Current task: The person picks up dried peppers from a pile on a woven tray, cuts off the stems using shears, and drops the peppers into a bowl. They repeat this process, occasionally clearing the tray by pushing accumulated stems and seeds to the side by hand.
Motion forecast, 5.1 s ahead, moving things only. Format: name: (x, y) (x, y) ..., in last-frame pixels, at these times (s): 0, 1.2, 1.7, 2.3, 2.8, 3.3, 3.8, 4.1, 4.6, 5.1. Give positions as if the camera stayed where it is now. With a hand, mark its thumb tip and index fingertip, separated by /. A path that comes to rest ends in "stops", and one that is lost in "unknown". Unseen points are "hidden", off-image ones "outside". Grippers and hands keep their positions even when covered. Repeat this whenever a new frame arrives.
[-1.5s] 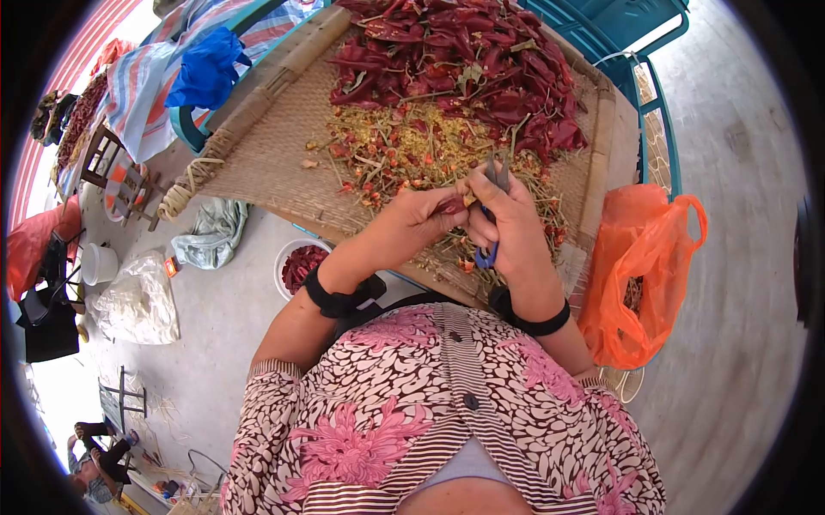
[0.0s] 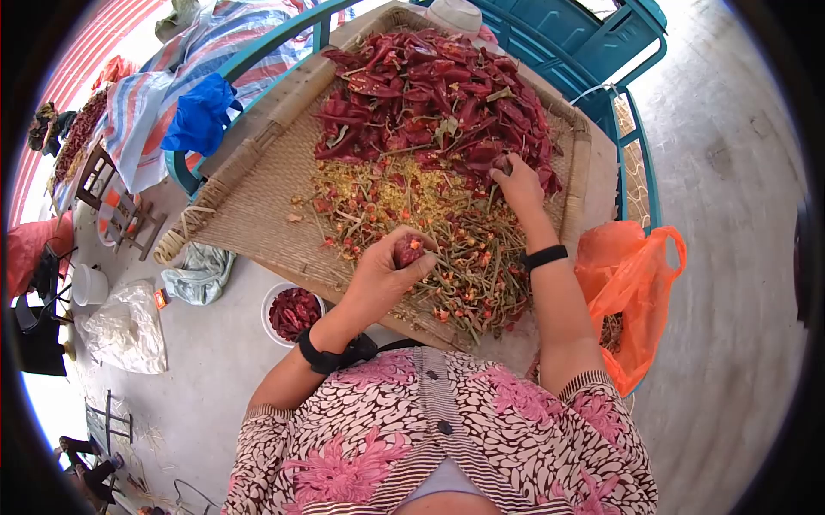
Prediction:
blue-handled shears: hidden (485, 254) (494, 225) hidden hidden (497, 233) (474, 254) (479, 255) (478, 260) (510, 273)
bunch of dried red peppers: (409, 250) (416, 230) (413, 234) (415, 261) (405, 233) (406, 228) (419, 235) (420, 251) (411, 245) (402, 222)
slender dried red pepper: (500, 165) (464, 216) (439, 226) (437, 245) hidden hidden hidden hidden hidden hidden
large dried red pepper: hidden hidden hidden hidden (490, 171) (447, 212) (437, 227) (446, 244) (446, 242) (420, 218)
left hand: (437, 258)/(432, 250) (442, 232)/(439, 186) (436, 237)/(438, 220) (435, 257)/(440, 216) (440, 239)/(433, 216) (448, 237)/(433, 220) (446, 248)/(440, 226) (455, 266)/(455, 250) (444, 262)/(441, 246) (430, 225)/(427, 218)
right hand: (496, 170)/(504, 167) (476, 206)/(474, 221) (473, 220)/(467, 216) (495, 161)/(500, 173) (505, 170)/(510, 166) (466, 222)/(467, 205) (441, 238)/(448, 226) (459, 229)/(459, 234) (478, 217)/(469, 231) (483, 246)/(484, 247)

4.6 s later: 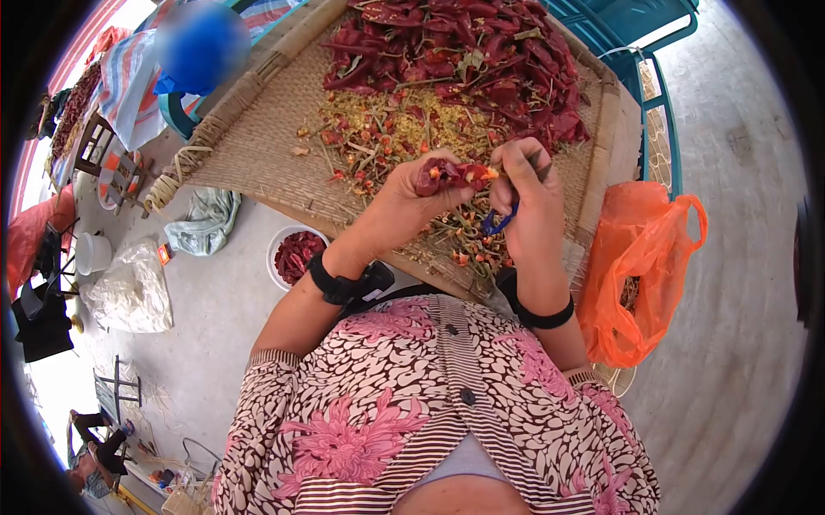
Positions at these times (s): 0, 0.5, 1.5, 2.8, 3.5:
blue-handled shears: (512, 197) (556, 212) (531, 183) hidden (556, 166)
bunch of dried red peppers: (434, 176) (423, 151) (276, 262) hidden hidden
large dried red pepper: (474, 175) (445, 148) (300, 263) hidden hidden
small dried red pepper: hidden hidden hidden (574, 121) (524, 138)
left hand: (471, 197)/(468, 180) (456, 157)/(452, 149) (304, 281)/(302, 256) (391, 192)/(390, 159) (436, 195)/(436, 139)
right hand: (514, 148)/(503, 164) (526, 177)/(525, 180) (509, 166)/(509, 164) (572, 119)/(586, 124) (522, 148)/(536, 135)

